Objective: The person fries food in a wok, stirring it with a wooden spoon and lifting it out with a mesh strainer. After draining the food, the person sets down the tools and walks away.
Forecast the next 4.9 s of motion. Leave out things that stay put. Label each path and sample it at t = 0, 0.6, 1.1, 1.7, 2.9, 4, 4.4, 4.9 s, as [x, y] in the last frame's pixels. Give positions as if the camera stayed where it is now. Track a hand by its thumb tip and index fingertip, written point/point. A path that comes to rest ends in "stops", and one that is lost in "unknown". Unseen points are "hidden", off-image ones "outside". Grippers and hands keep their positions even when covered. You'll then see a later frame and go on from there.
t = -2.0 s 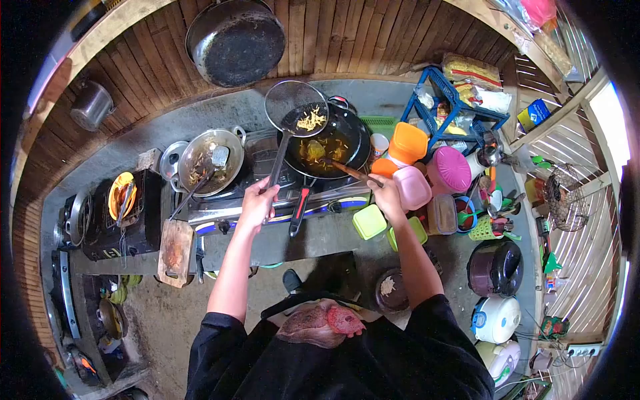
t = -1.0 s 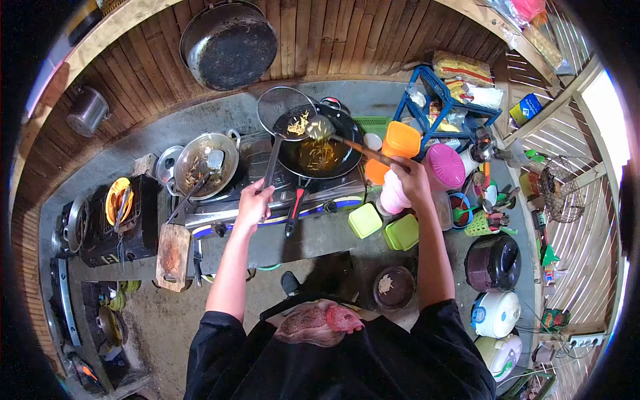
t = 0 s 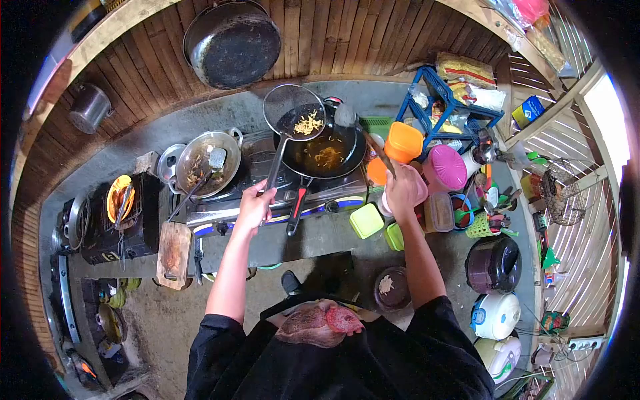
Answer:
wooden-handled metal spoon: [372, 143] [362, 164] [346, 173] [358, 161] [374, 146] [336, 165] [341, 176] [365, 160]
right hand: [389, 173]/[394, 160] [382, 180]/[385, 173] [373, 182]/[373, 177] [388, 170]/[389, 165] [386, 173]/[391, 161] [354, 178]/[358, 172] [366, 187]/[368, 181] [393, 172]/[394, 163]

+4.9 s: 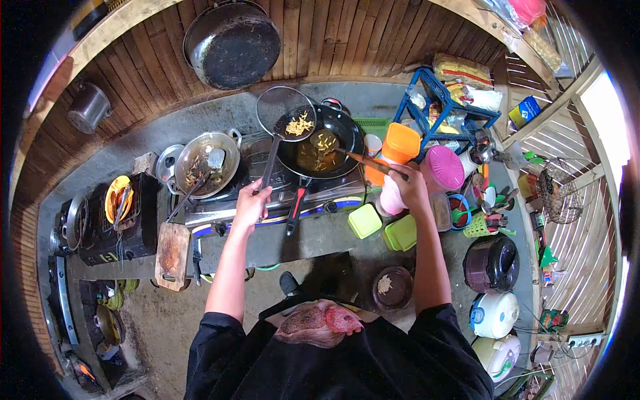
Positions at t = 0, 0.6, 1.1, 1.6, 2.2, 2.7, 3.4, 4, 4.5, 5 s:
mesh strainer with black handle: [285, 119] [298, 122] [297, 121] [292, 118] [292, 117] [287, 115] [296, 119] [287, 115] stops
wooden-handled metal spoon: [364, 160] [349, 137] [354, 138] [370, 156] [355, 172] [343, 176] [348, 137] [366, 152] [350, 158] [338, 169]
golden fried food strips: [299, 125] [314, 128] [313, 128] [309, 125] [308, 123] [302, 122] [311, 128] [303, 122] stops
right hand: [391, 172]/[392, 163] [374, 175]/[373, 160] [377, 173]/[375, 158] [383, 181]/[386, 168] [378, 184]/[379, 178] [370, 184]/[370, 180] [377, 171]/[376, 156] [381, 175]/[385, 165] [363, 176]/[369, 169] [364, 181]/[365, 175]

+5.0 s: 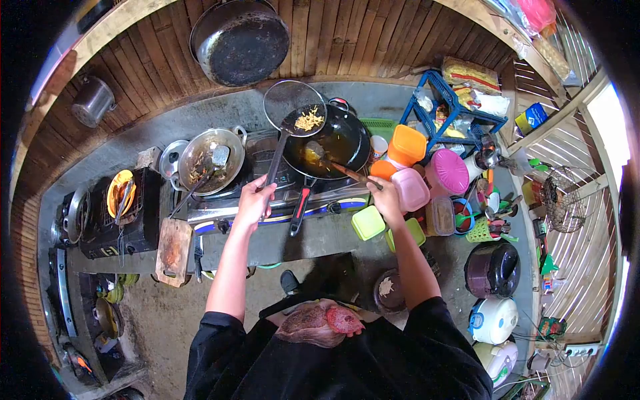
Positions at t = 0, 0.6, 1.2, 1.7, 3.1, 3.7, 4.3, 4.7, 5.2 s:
wooden-handled metal spoon: [344, 170] [357, 170] [349, 138] [372, 139] [344, 177] [367, 147] [366, 134] [365, 156] [348, 156]
right hand: [369, 183]/[370, 176] [385, 181]/[385, 177] [378, 173]/[379, 159] [391, 177]/[395, 164] [367, 187]/[369, 182] [393, 168]/[396, 161] [381, 168]/[386, 157] [375, 175]/[381, 168] [363, 171]/[368, 165]

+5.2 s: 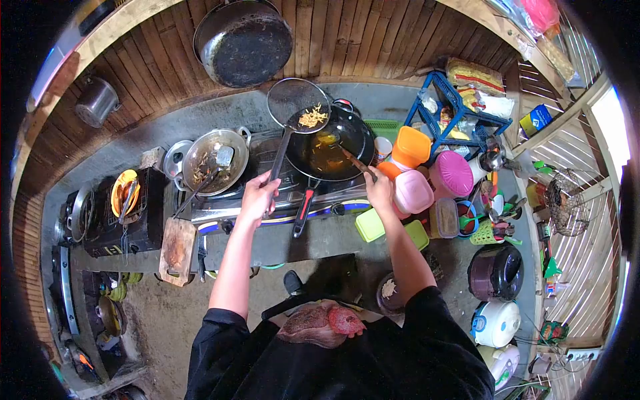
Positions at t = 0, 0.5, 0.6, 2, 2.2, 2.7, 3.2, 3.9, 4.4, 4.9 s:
wooden-handled metal spoon: [352, 158] [346, 171] [349, 176] [379, 152] [373, 158] [354, 156] [343, 157] [338, 178] [373, 153] [358, 138]
right hand: [367, 173]/[372, 167] [369, 183]/[370, 178] [372, 186]/[374, 182] [388, 176]/[393, 165] [384, 180]/[389, 171] [365, 175]/[371, 168] [357, 173]/[362, 166] [361, 193]/[362, 187] [390, 179]/[393, 173] [378, 181]/[382, 168]

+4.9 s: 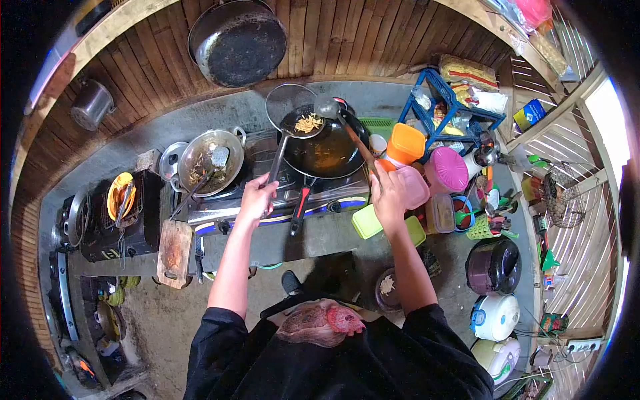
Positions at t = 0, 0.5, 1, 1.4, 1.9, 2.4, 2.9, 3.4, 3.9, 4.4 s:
wooden-handled metal spoon: [353, 135] [369, 159] [363, 163] [358, 169] [350, 175] [361, 164] [354, 131] [372, 152] [353, 156] [339, 154]
right hand: [374, 177]/[378, 164] [376, 187]/[382, 176] [377, 183]/[381, 175] [382, 184]/[385, 179] [380, 182]/[379, 178] [390, 175]/[391, 172] [378, 173]/[381, 160] [380, 178]/[385, 168] [362, 178]/[368, 172] [352, 170]/[357, 165]

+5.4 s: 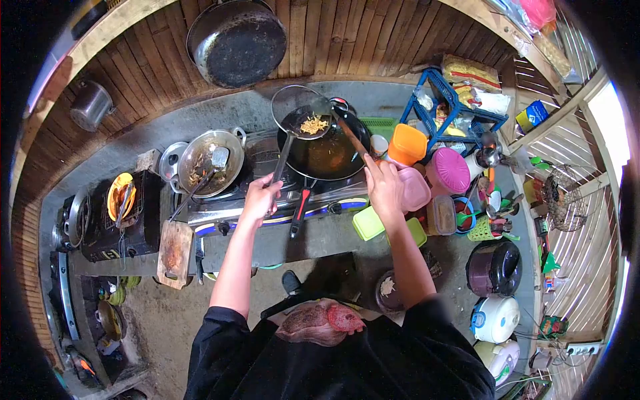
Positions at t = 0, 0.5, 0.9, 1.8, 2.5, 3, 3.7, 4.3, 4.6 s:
wooden-handled metal spoon: [348, 133] [368, 155] [362, 169] [334, 166] [351, 167] [341, 139] [360, 162] [342, 174] hidden
right hand: [368, 171]/[369, 157] [379, 179]/[383, 170] [369, 192]/[373, 183] [344, 185]/[348, 176] [369, 181]/[371, 175] [361, 177]/[362, 163] [369, 184]/[374, 176] [358, 189]/[361, 183] unknown

